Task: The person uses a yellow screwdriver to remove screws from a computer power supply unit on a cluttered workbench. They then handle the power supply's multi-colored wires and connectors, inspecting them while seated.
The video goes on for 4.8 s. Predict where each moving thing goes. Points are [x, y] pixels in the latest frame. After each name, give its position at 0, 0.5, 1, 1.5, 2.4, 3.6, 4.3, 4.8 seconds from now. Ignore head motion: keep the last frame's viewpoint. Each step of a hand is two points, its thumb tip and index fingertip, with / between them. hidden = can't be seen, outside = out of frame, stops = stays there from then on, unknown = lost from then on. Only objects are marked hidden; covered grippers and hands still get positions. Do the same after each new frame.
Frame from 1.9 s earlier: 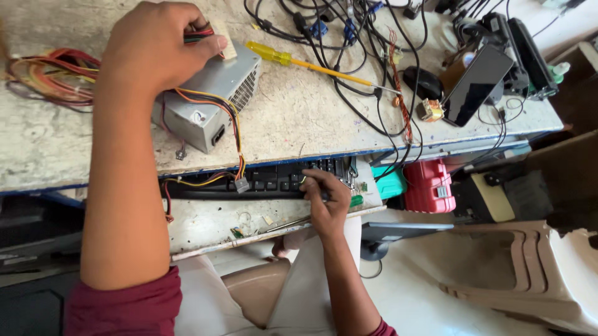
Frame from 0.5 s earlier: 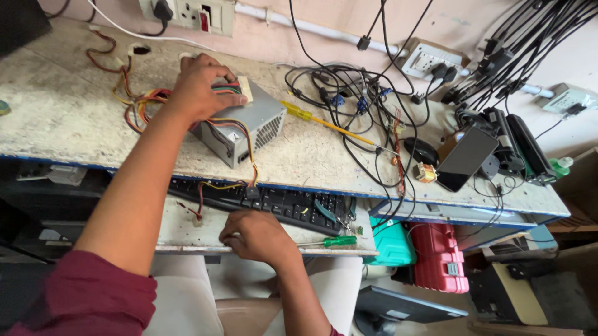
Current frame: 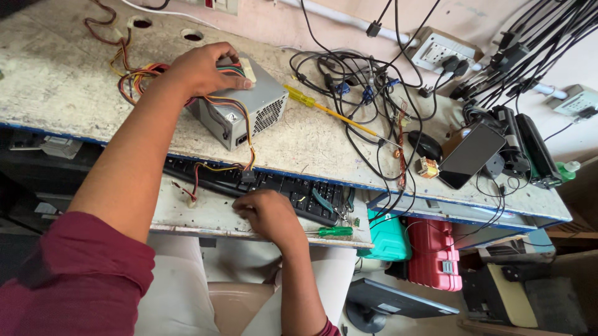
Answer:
grey power supply unit with coloured wires: [243, 103] [244, 106] [242, 115] [253, 144] stops
thin piece of bare wire: hidden hidden [304, 173] [284, 175] [264, 176] stops
left hand: [249, 91]/[232, 67] [248, 93]/[233, 65] [244, 102]/[242, 76] [275, 120]/[266, 97] [279, 109]/[260, 107] [281, 109]/[263, 109] [281, 109]/[261, 104] [280, 107]/[262, 104]
right hand: [243, 213]/[237, 206] [232, 231]/[216, 228] [266, 191]/[266, 184] [286, 178]/[290, 174] [261, 182]/[269, 174] stops

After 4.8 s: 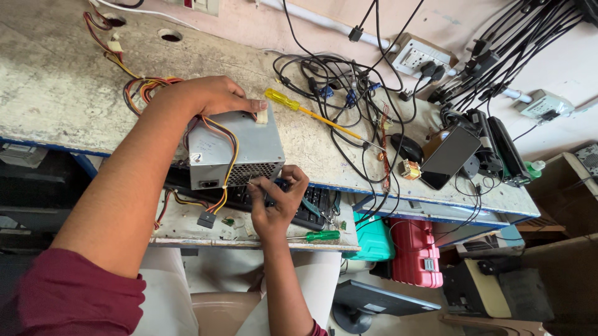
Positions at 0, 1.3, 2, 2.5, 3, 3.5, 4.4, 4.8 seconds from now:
thin piece of bare wire: [249, 180] hidden [266, 188] [264, 185] [266, 184] [267, 185] stops
right hand: [247, 185]/[255, 179] [238, 217]/[237, 212] [268, 195]/[272, 190] [266, 190]/[269, 184] [269, 182]/[274, 180] [278, 173]/[283, 175] [260, 214]/[262, 208] [278, 192]/[282, 191]

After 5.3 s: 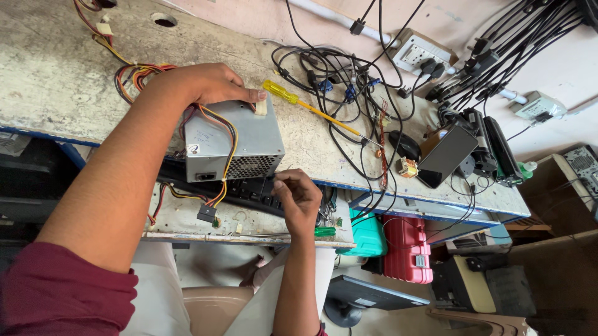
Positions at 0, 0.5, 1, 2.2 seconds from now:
right hand: [277, 183]/[277, 177] [273, 178]/[276, 175] [268, 181]/[276, 181] [269, 167]/[275, 176]

